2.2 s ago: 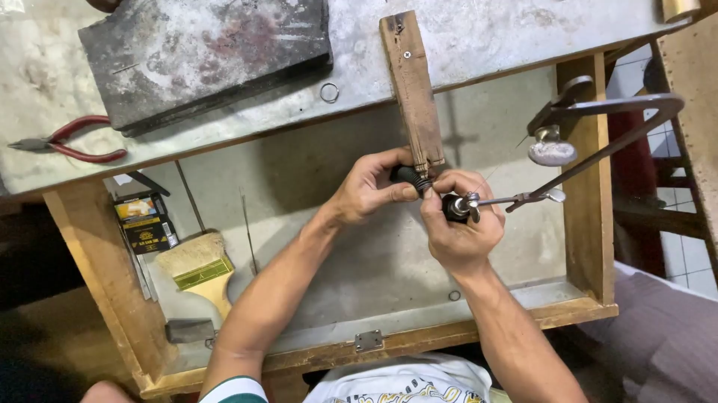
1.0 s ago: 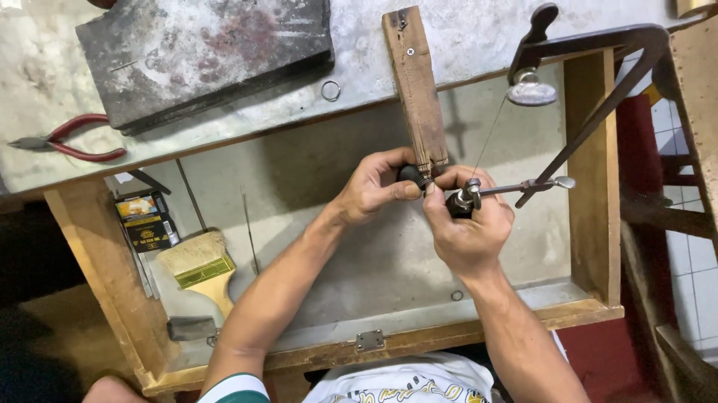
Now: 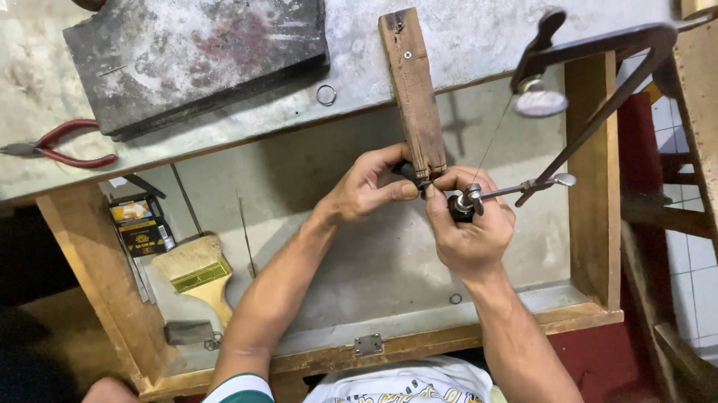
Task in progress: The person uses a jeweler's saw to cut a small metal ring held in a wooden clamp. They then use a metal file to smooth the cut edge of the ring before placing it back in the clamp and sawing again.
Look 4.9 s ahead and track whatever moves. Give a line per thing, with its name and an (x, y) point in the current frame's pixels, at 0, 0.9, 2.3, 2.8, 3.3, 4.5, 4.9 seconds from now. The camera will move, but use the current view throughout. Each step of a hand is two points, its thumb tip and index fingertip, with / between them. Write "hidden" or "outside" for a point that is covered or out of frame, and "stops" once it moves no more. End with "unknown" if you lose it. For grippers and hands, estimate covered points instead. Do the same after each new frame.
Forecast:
jeweler's saw with black handle: (592, 127) (594, 128) (474, 172) (475, 176) (485, 166) stops
short black tube: (411, 172) (411, 172) (421, 181) stops
right hand: (435, 182)/(440, 186) (432, 179)/(439, 183) (452, 235)/(428, 218) (446, 232)/(424, 217) (443, 230)/(419, 223) (442, 231)/(414, 226) (445, 235)/(413, 231)

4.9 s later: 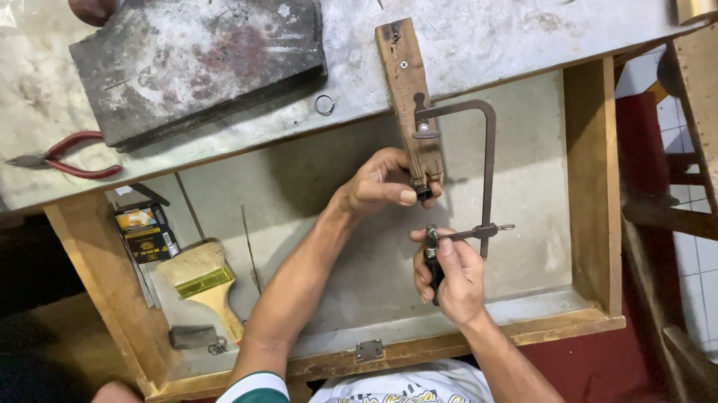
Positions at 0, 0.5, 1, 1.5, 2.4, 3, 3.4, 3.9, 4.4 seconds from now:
jeweler's saw with black handle: (488, 174) (478, 166) (473, 167) (500, 200) (499, 192) (499, 192) (503, 207) (489, 223) (447, 232)
right hand: (447, 241)/(415, 237) (446, 242)/(413, 250) (444, 244)/(408, 250) (439, 250)/(418, 236) (445, 248)/(416, 241) (446, 249)/(417, 247) (442, 250)/(424, 237) (435, 258)/(439, 226) (427, 259)/(440, 230)

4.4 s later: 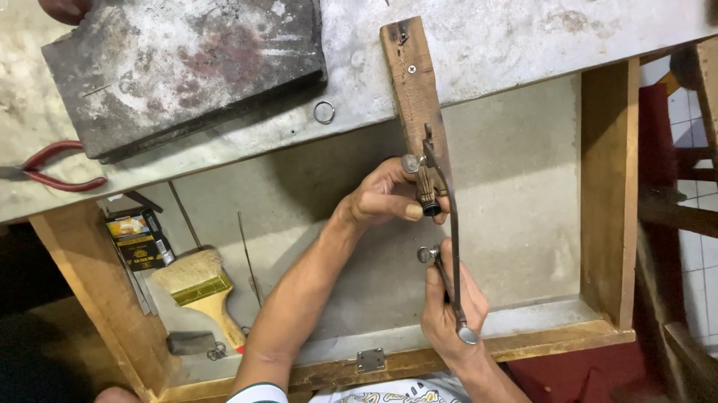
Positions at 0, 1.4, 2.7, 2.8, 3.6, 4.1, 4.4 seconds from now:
jeweler's saw with black handle: (454, 246) (439, 234) (443, 238) (443, 240) (442, 244) (444, 240) (445, 247)
right hand: (433, 274)/(447, 245) (438, 284)/(452, 244) (438, 291)/(450, 261) stops

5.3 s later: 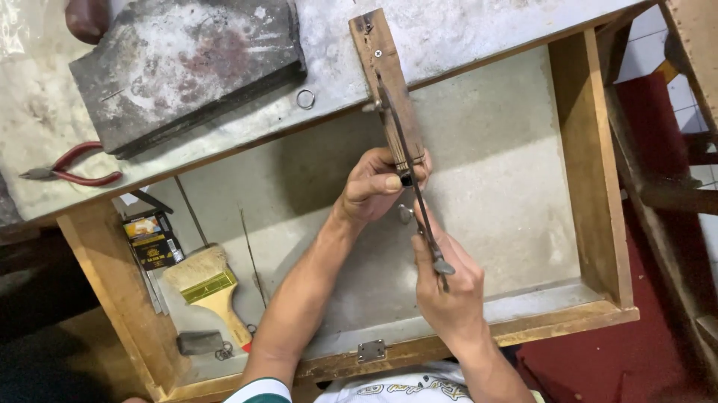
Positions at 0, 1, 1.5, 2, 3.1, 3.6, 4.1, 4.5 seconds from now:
jeweler's saw with black handle: (416, 188) (423, 204) (418, 186) (424, 209) (424, 206) (430, 214) (469, 203) (473, 197)
small dark metal ring: (406, 177) (406, 178) (407, 177) (406, 177) (406, 179) (407, 196) (409, 227) (411, 254)
left hand: (398, 184)/(423, 175) (396, 185)/(423, 174) (397, 185)/(422, 174) (396, 185)/(422, 172) (399, 187)/(424, 177) (390, 190)/(431, 165) (416, 265)/(426, 242) (402, 265)/(407, 254)
right hand: (415, 240)/(420, 205) (422, 257)/(428, 223) (419, 240)/(421, 206) (423, 260)/(430, 227) (424, 264)/(430, 227) (426, 267)/(430, 232) (440, 289)/(434, 245) (442, 289)/(433, 245)

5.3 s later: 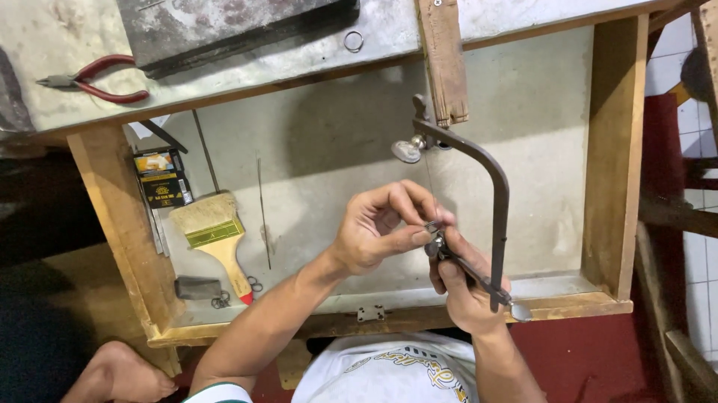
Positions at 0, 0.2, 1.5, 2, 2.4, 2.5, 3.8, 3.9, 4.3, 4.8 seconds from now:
jeweler's saw with black handle: (500, 224) (487, 232) (451, 217) (441, 217) (363, 244) (358, 247) (608, 213) stops
small dark metal ring: (434, 226) (434, 227) (438, 217) (438, 218) (432, 215) (431, 214) (424, 223) (419, 221) (405, 209) (400, 225)
thin silver ring: (353, 41) (353, 41) (353, 41) (353, 41) (353, 41) (353, 41) (353, 41) (353, 41) (393, 122) (442, 220)
left hand: (425, 236)/(414, 230) (427, 235)/(416, 229) (434, 227)/(427, 224) (426, 225)/(421, 226) (428, 223)/(419, 223) (426, 222)/(420, 222) (418, 236)/(419, 230) (414, 231)/(414, 225) (400, 215)/(402, 207) (399, 240)/(391, 231)
right hand: (448, 267)/(454, 235) (446, 265)/(455, 236) (431, 254)/(441, 231) (417, 259)/(440, 231) (431, 248)/(425, 232) (432, 249)/(425, 233) (567, 264)/(592, 250) (533, 173)/(539, 169) (383, 47)/(371, 61) (447, 230)/(458, 207)

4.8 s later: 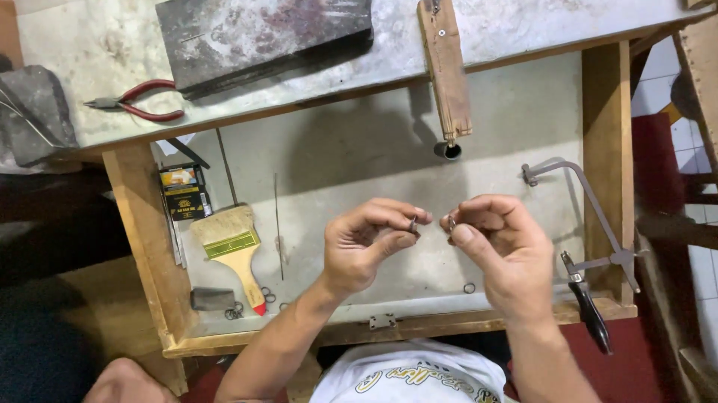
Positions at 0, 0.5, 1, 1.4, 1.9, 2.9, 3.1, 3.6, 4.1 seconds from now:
small dark metal ring: (414, 226) (431, 231) (450, 242) (457, 247) (458, 247) (458, 239) (459, 240) (460, 258) (460, 260)
thin silver ring: (451, 224) (431, 232) (451, 243) (458, 249) (459, 249) (461, 239) (462, 240) (462, 259) (463, 261)
left hand: (413, 240)/(406, 232) (436, 244)/(430, 234) (450, 252)/(449, 246) (456, 258)/(454, 250) (456, 257)/(457, 250) (457, 248)/(454, 242) (456, 250)/(453, 241) (462, 264)/(460, 259) (461, 265)/(458, 263)
right hand: (457, 231)/(466, 210) (458, 231)/(448, 222) (438, 240)/(455, 223) (447, 235)/(461, 232) (453, 235)/(461, 231) (454, 229)/(462, 220) (454, 229)/(461, 219) (458, 236)/(464, 242) (460, 237)/(464, 245)

